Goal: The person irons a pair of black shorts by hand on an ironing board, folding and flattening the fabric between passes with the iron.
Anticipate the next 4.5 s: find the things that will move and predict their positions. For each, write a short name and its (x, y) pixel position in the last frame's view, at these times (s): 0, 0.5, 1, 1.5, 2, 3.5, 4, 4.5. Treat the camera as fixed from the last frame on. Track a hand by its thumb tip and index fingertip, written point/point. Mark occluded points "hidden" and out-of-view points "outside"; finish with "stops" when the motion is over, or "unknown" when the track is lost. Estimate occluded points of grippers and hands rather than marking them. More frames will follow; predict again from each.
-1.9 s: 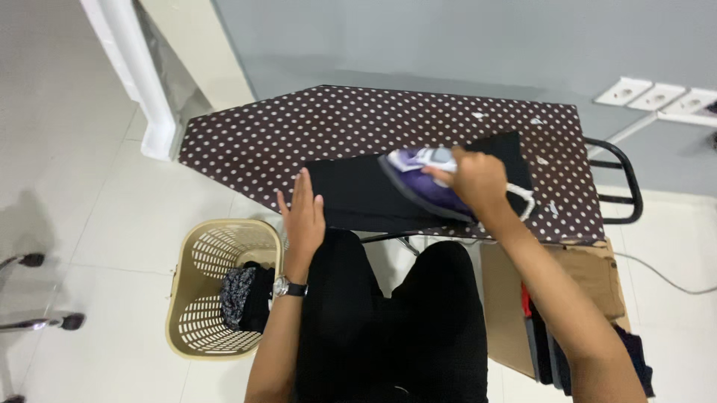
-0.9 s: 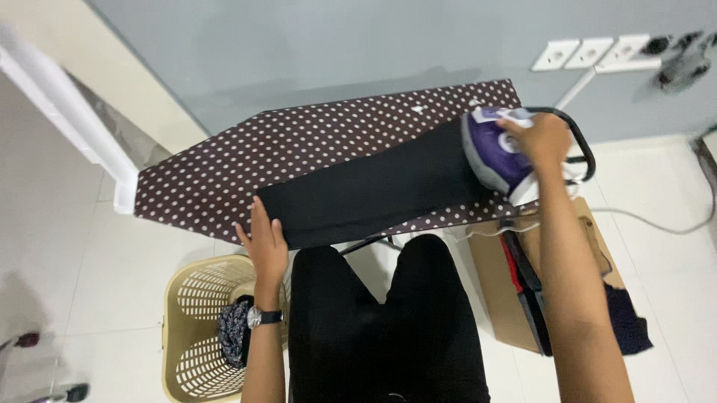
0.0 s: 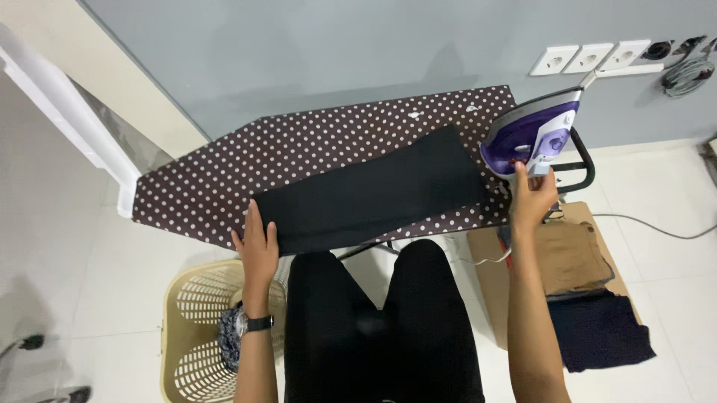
black shorts: (372, 194) (372, 194) (404, 194) (330, 205) (310, 210) (350, 212) stops
left hand: (270, 224)/(252, 202) (436, 145)/(433, 124) (450, 131)/(451, 118) (343, 152)/(349, 147) (382, 171)/(384, 155) (396, 159)/(390, 160) (379, 146)/(372, 146) (384, 144)/(377, 146)
right hand: (521, 163)/(533, 166) (461, 192)/(494, 184) (467, 188)/(488, 174) (377, 219)/(369, 205) (404, 178)/(397, 167) (387, 198)/(385, 182) stops

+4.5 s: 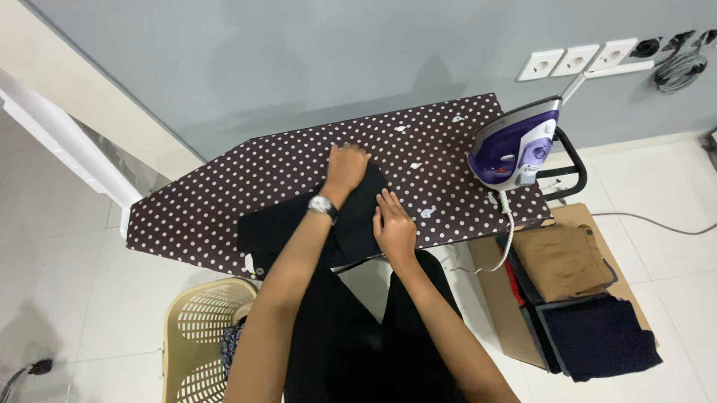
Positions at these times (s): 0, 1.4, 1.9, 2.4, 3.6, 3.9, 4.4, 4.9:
purple and white iron: (515, 146) (485, 135) (341, 207) (337, 224) (352, 199) (380, 212) (405, 197) (448, 215)
black shorts: (338, 225) (321, 223) stops
left hand: (371, 154)/(365, 156) (307, 214)/(287, 193) stops
right hand: (378, 208)/(377, 195) (495, 153)/(507, 146) (342, 187)/(363, 183) (338, 199)/(359, 200) (356, 183)/(376, 179) (386, 189)/(406, 187) (416, 170)/(437, 177) (447, 187)/(469, 183)

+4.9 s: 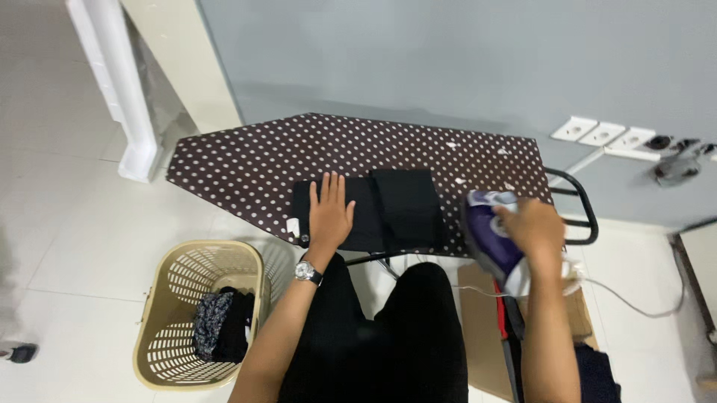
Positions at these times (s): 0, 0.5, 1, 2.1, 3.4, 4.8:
purple and white iron: (496, 235) (531, 170) (521, 187) stops
black shorts: (370, 212) (370, 212) (370, 212) (355, 212) (349, 203) (368, 206)
left hand: (354, 200)/(342, 176) (353, 200)/(342, 176) (351, 200)/(340, 176) (409, 194)/(380, 169) (323, 197)/(320, 185) (355, 161)/(355, 154)
right hand: (498, 211)/(516, 214) (531, 186)/(553, 184) (499, 210)/(527, 210) (430, 185)/(412, 189) (337, 209)/(352, 173) (383, 172)/(385, 161)

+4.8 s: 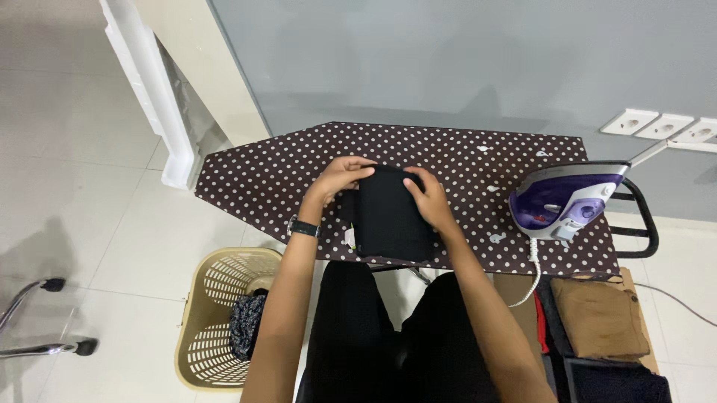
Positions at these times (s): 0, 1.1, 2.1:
left hand: (374, 169)/(375, 161) (356, 174)/(369, 167) (355, 174)/(358, 168)
right hand: (405, 179)/(407, 166) (417, 166)/(415, 171) (407, 167)/(412, 169)

